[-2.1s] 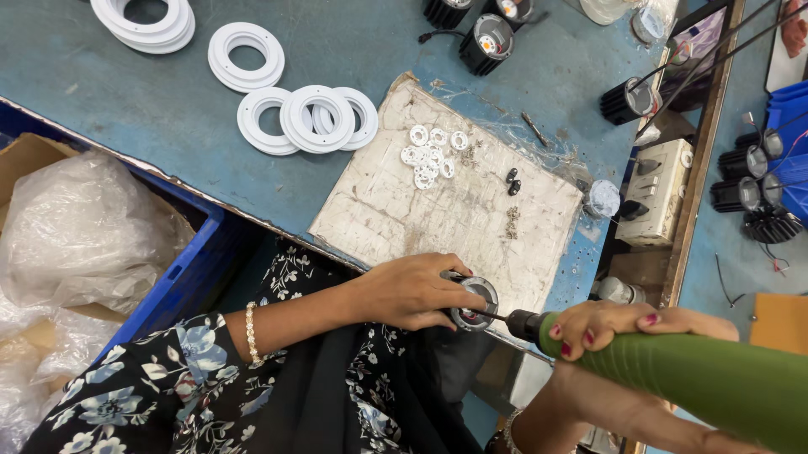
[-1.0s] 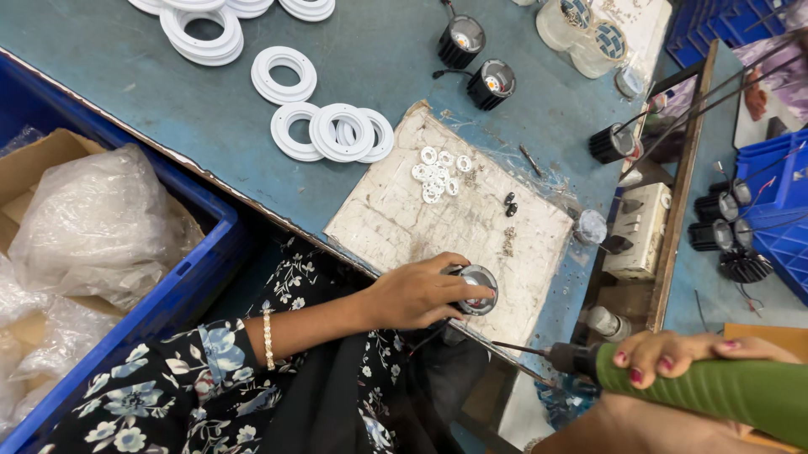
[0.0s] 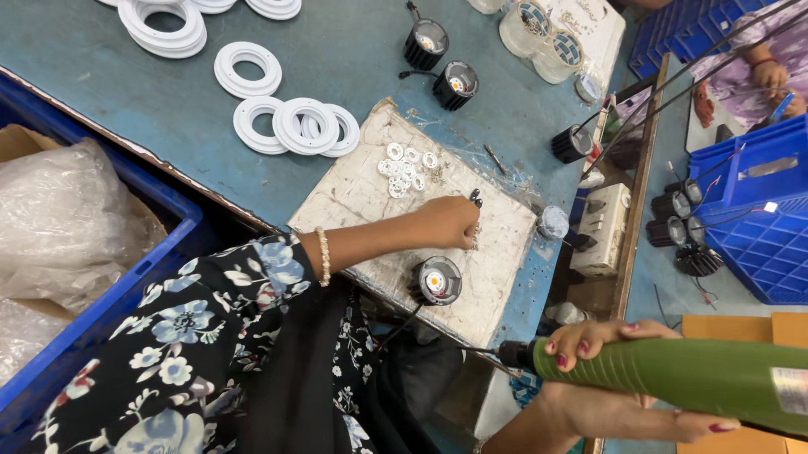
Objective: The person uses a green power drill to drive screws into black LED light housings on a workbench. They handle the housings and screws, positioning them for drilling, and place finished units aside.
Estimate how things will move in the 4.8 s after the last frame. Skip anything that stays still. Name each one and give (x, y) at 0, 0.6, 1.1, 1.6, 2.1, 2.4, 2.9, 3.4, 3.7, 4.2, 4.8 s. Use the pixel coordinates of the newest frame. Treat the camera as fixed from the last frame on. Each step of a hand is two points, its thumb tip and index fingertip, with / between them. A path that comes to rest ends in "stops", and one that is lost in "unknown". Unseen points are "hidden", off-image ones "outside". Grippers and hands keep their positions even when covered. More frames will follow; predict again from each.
green power drill: (669, 371) (679, 387) (666, 389) (653, 369) (666, 369) (681, 377) (676, 380) (673, 371) (644, 338) (620, 321) (611, 320)
black finned LED housing: (436, 281) (436, 281) (436, 281) (436, 281) (436, 281) (432, 286) (432, 293) (435, 298) stops
small metal screw: (476, 232) (426, 329) (431, 342) (433, 342) (444, 331) (455, 345) (452, 352) (450, 330) (445, 305) (435, 297) hidden
left hand: (461, 242)/(452, 238) (420, 323)/(422, 327) (425, 348)/(421, 341) (427, 350)/(423, 338) (436, 351)/(435, 318) (419, 317)/(444, 231) (421, 328)/(452, 257) (418, 330)/(438, 297) (414, 331)/(440, 296) (417, 332)/(444, 276) (419, 328)/(438, 299)
right hand: (709, 441)/(616, 352) outside/(661, 357) outside/(657, 356) outside/(635, 337) (737, 442)/(625, 344) outside/(651, 364) outside/(638, 365) outside/(642, 360) (695, 424)/(603, 319) (668, 392)/(583, 299) (662, 396)/(574, 304)

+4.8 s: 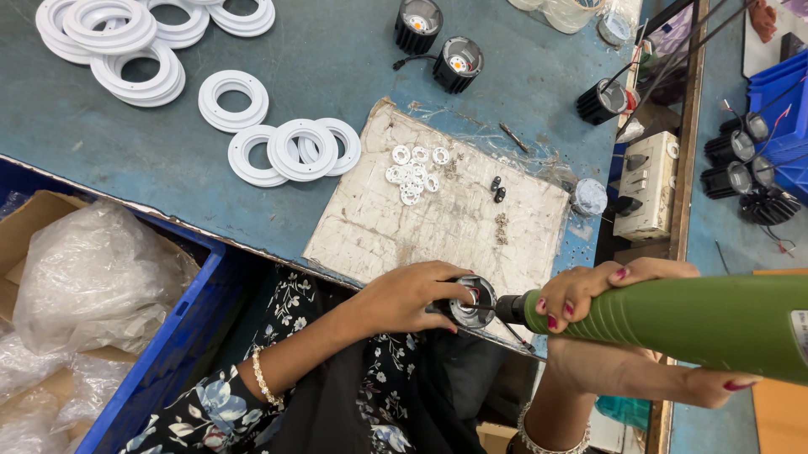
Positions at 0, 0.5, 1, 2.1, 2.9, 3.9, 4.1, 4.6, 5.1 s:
green power drill: (669, 319) (661, 329) (648, 328) (633, 323) (633, 318) (713, 343) (699, 324) (672, 300) (661, 301)
left hand: (451, 333)/(467, 300) (451, 332)/(467, 302) (449, 334)/(464, 302) (449, 334)/(464, 305) (453, 336)/(474, 285) (456, 337)/(463, 274) stops
right hand: (741, 411)/(622, 301) (697, 404)/(616, 298) (586, 285)/(618, 278) (577, 280)/(605, 277) (588, 278)/(616, 278) (629, 278)/(649, 280) (615, 266)/(632, 273) (607, 263)/(627, 267) (613, 257)/(627, 274)

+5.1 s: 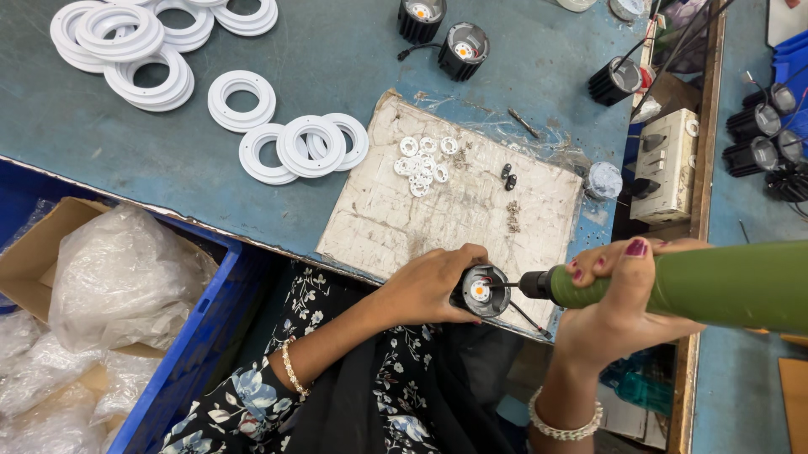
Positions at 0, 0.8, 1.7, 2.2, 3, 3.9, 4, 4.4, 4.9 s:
green power drill: (688, 280) (731, 283) outside stops
black finned LED housing: (481, 290) (482, 290) (475, 282) (511, 285) (456, 301) (470, 287) (474, 289) stops
left hand: (475, 322)/(483, 257) (478, 322)/(480, 258) outside outside (434, 322)/(493, 271) (470, 323)/(475, 237) (475, 325)/(480, 238) (483, 329)/(480, 248) (469, 329)/(484, 239)
right hand: (637, 239)/(653, 257) (621, 227)/(660, 234) (455, 317)/(499, 276) (513, 305)/(516, 275) (496, 297)/(460, 312) (499, 281)/(502, 271) stops

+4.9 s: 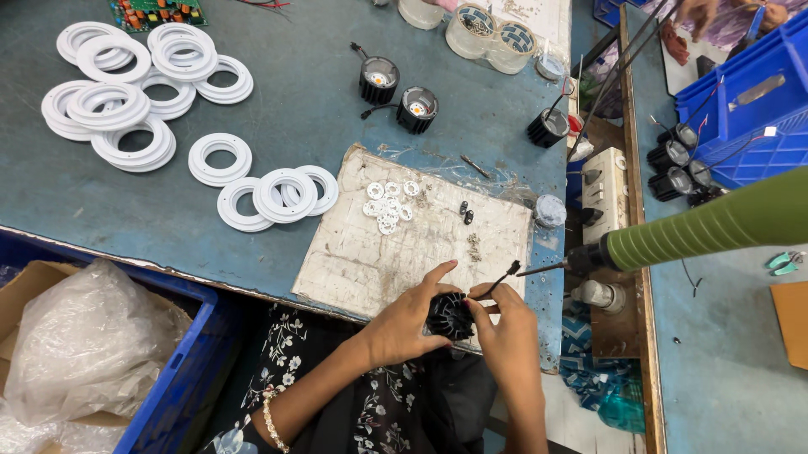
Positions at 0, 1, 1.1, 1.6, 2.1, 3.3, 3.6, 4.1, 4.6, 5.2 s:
left hand: (449, 348)/(454, 263) (451, 350)/(453, 264) (452, 347)/(455, 266) (453, 345)/(454, 266) (453, 347)/(455, 276) (452, 346)/(461, 314) stops
right hand: (470, 301)/(476, 293) (473, 314)/(477, 303) (475, 310)/(481, 299) (471, 319)/(476, 308) (471, 322)/(479, 317) (457, 354)/(462, 348) (459, 354)/(458, 346) (459, 360)/(458, 346) (455, 359)/(454, 346) (502, 285)/(492, 275)

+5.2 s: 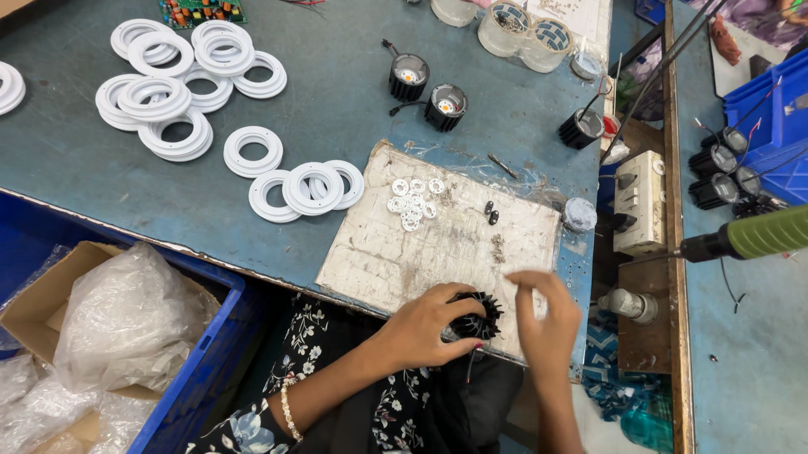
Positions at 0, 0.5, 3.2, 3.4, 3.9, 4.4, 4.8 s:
bunch of small black clips: hidden hidden (434, 36) (453, 71) (460, 156) stops
small black clip: hidden hidden hidden hidden hidden (503, 211) (504, 311)
left hand: (478, 348)/(479, 315) (475, 343)/(480, 304) (462, 296)/(469, 266) (466, 304)/(474, 272) (482, 343)/(484, 289) (476, 338)/(484, 280) (475, 343)/(481, 281)
right hand: (523, 285)/(513, 275) (489, 317)/(482, 289) (444, 46)/(435, 36) (457, 79)/(449, 70) (465, 152)/(458, 149) (510, 212)/(505, 202) (516, 318)/(509, 304)

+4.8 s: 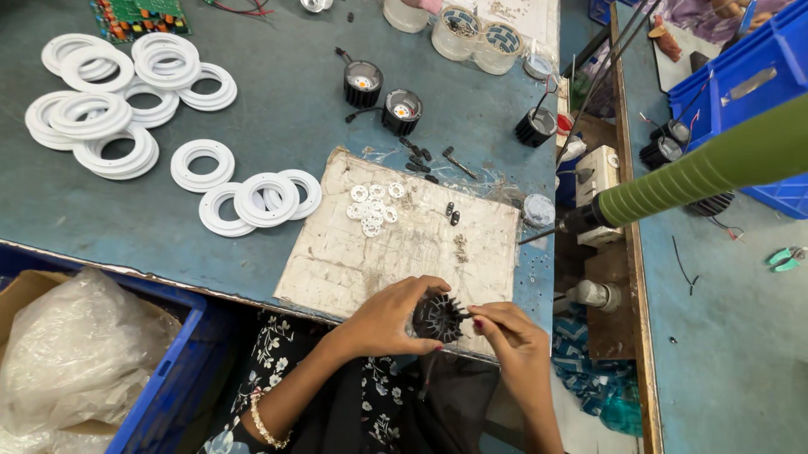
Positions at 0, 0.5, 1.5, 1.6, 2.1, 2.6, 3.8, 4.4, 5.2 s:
small black clip: (467, 314) (450, 310) (451, 313) (454, 313) hidden hidden hidden hidden hidden
small metal screw: hidden hidden hidden hidden hidden hidden (519, 243) (539, 235) hidden
left hand: (439, 349)/(444, 286) (436, 327)/(442, 301) (443, 334)/(444, 325) (443, 326)/(444, 321) (438, 323)/(442, 316) (437, 313)/(446, 303) stops
right hand: (479, 320)/(472, 307) (458, 335)/(454, 320) (467, 342)/(454, 329) (466, 342)/(453, 328) (433, 354)/(450, 324) (475, 291)/(468, 266) (518, 245)/(513, 237) (536, 235)/(541, 236) (541, 258)/(555, 255)

